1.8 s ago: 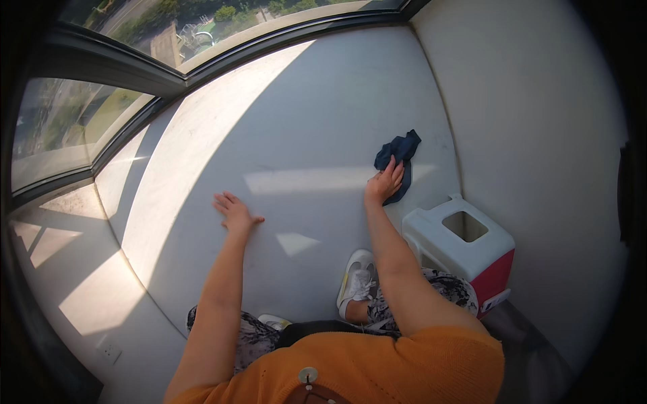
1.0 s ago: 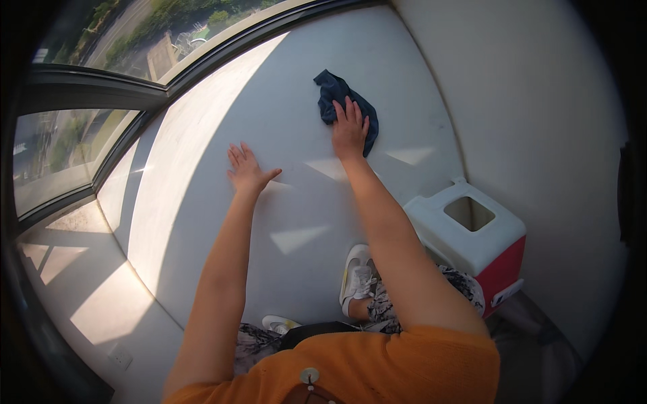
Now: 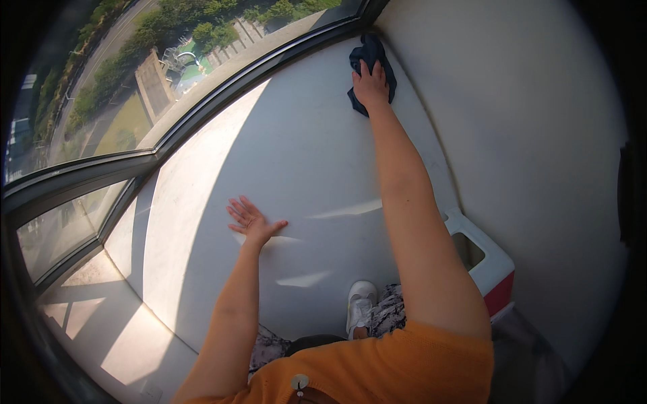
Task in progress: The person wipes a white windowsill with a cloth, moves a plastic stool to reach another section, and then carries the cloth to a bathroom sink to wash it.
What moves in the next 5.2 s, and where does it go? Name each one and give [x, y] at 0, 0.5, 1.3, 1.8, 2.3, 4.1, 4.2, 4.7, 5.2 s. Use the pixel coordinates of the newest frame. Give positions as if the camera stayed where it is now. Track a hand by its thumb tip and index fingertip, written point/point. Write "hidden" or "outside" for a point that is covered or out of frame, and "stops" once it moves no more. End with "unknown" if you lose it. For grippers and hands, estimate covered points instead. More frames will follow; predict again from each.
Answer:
blue cloth: [371, 63] [435, 175] [397, 206] [326, 194] [320, 281] [320, 309] stops
right hand: [354, 73]/[363, 61] [423, 173]/[436, 173] [405, 196]/[409, 188] [317, 211]/[313, 200] [317, 293]/[312, 290] [461, 311]/[475, 298] [460, 310]/[474, 296] [447, 316]/[460, 311] [442, 323]/[455, 317]

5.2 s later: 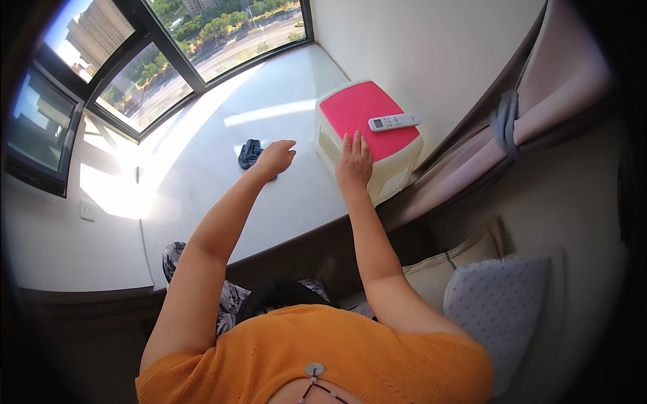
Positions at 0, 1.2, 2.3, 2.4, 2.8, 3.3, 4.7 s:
white plastic stool with pink seat: [368, 136] [363, 141] [336, 113] [315, 106] [235, 94] [201, 97] [201, 93]
white remote control: [393, 122] [390, 120] [355, 87] [330, 75] [232, 60] [191, 69] hidden
left hand: [291, 152]/[291, 144] [324, 151]/[323, 149] [320, 113]/[322, 121] [300, 105]/[304, 112] [220, 95]/[226, 100] [186, 98]/[192, 104] [205, 164]/[210, 166]
right hand: [346, 155]/[350, 134] [396, 149]/[412, 152] [369, 125]/[387, 117] [350, 109]/[368, 100] [254, 78]/[279, 69] [211, 76]/[227, 69] [246, 147]/[246, 133]

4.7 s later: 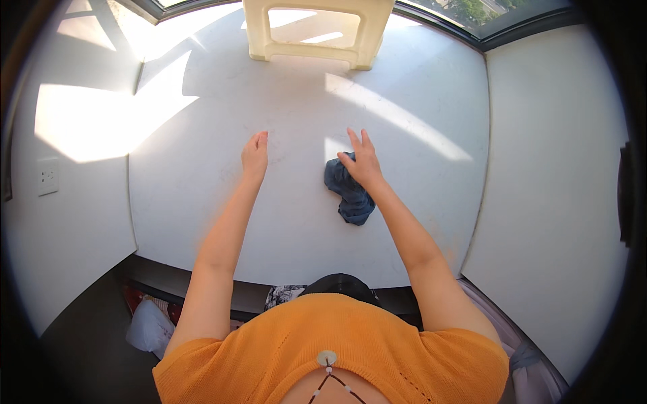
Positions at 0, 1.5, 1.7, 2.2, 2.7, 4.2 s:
blue cloth: [349, 189] [407, 46] [435, 51] [469, 156] [474, 100] [460, 227]
left hand: [265, 131]/[267, 132] [363, 105]/[361, 91] [361, 105]/[360, 92] [358, 100]/[358, 88] [393, 95]/[387, 79] [390, 111]/[391, 100]
right hand: [345, 150]/[355, 126] [388, 50]/[388, 38] [421, 50]/[424, 41] [459, 156]/[463, 146] [467, 104]/[468, 93] [460, 224]/[464, 217]

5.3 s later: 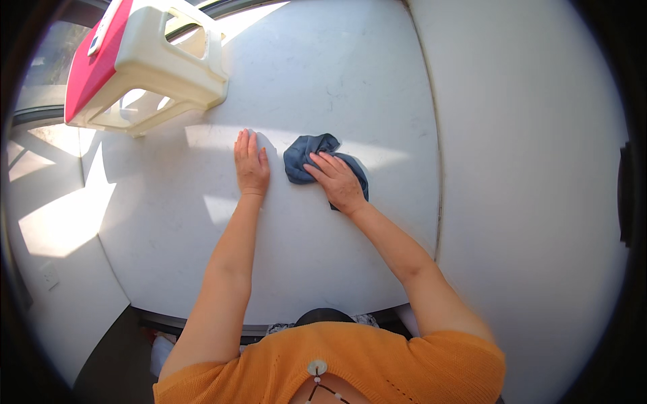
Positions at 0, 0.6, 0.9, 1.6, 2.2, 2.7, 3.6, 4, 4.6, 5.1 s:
blue cloth: [319, 164] [405, 104] [335, 37] [319, 161] [286, 41] [253, 56] [337, 60] [226, 138] [353, 147] [357, 102]
left hand: [262, 150]/[254, 133] [262, 152]/[254, 135] [264, 155]/[255, 137] [263, 154]/[250, 136] [266, 155]/[253, 137] [267, 153]/[251, 136] [267, 149]/[251, 132] [212, 194]/[200, 182] [228, 210]/[217, 197] [228, 212]/[216, 200]
right hand: [324, 174]/[312, 163] [398, 106]/[406, 92] [326, 42]/[330, 27] [336, 146]/[327, 148] [288, 42]/[280, 29] [254, 67]/[240, 63] [333, 64]/[330, 48] [232, 149]/[220, 143] [368, 134]/[366, 124] [358, 112]/[352, 97]

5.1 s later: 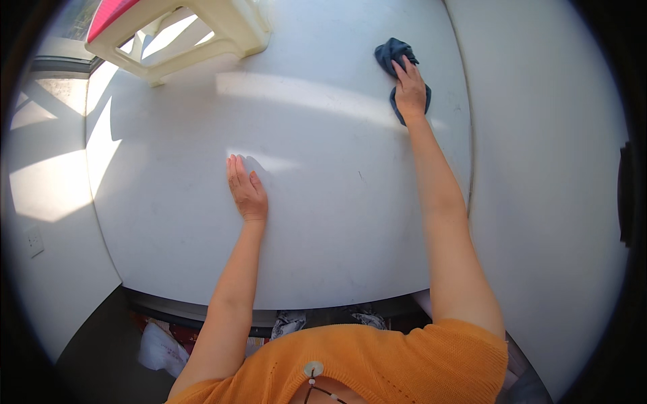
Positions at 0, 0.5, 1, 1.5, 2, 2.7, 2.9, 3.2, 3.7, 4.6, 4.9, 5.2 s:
blue cloth: [401, 71] [298, 182] [458, 119] [377, 185] [462, 171] [457, 230] [452, 228] [355, 195] [410, 233] [378, 261] [321, 261] [242, 251]
left hand: [251, 173]/[240, 157] [264, 169]/[253, 152] [318, 181]/[312, 161] [316, 176]/[311, 158] [302, 239]/[300, 221] [312, 246]/[312, 229] [306, 253]/[305, 236] [286, 255]/[283, 239] [261, 259]/[259, 244] [267, 278]/[262, 263] [228, 273]/[223, 258] [184, 272]/[178, 260]
right hand: [401, 80]/[396, 64] [314, 177]/[302, 170] [458, 123]/[454, 107] [388, 195]/[376, 185] [459, 190]/[458, 171] [462, 243]/[466, 225] [441, 240]/[450, 224] [344, 213]/[348, 194] [422, 238]/[427, 219] [367, 282]/[376, 266] [309, 282]/[316, 265] [240, 274]/[240, 255]

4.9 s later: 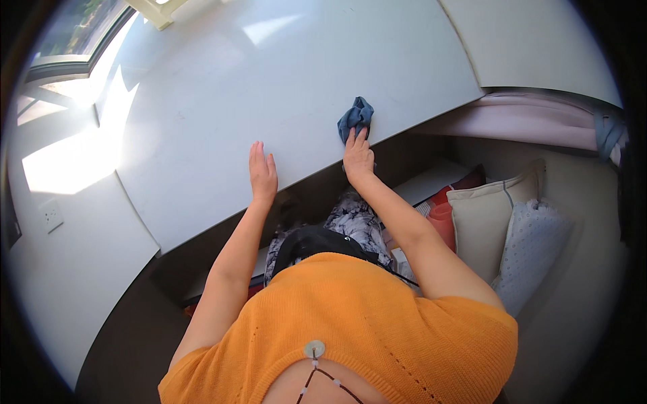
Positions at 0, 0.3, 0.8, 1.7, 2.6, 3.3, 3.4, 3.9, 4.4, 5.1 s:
blue cloth: [356, 122] [277, 141] [223, 146] [295, 81] [434, 74] [243, 62] [251, 61] [427, 88] outside [219, 55]
left hand: [268, 157]/[259, 144] [221, 186]/[212, 174] [205, 188]/[197, 177] [238, 141]/[229, 130] [230, 79]/[219, 69] [227, 80]/[218, 69] [229, 78]/[220, 67] [233, 81]/[223, 70] [236, 85]/[225, 72] [205, 121]/[193, 112]
right hand: [353, 151]/[353, 129] [281, 169]/[276, 146] [240, 152]/[229, 136] [296, 99]/[291, 82] [433, 70]/[444, 64] [255, 68]/[244, 56] [268, 61]/[258, 48] [429, 82]/[440, 75] outside [226, 36]/[217, 34]

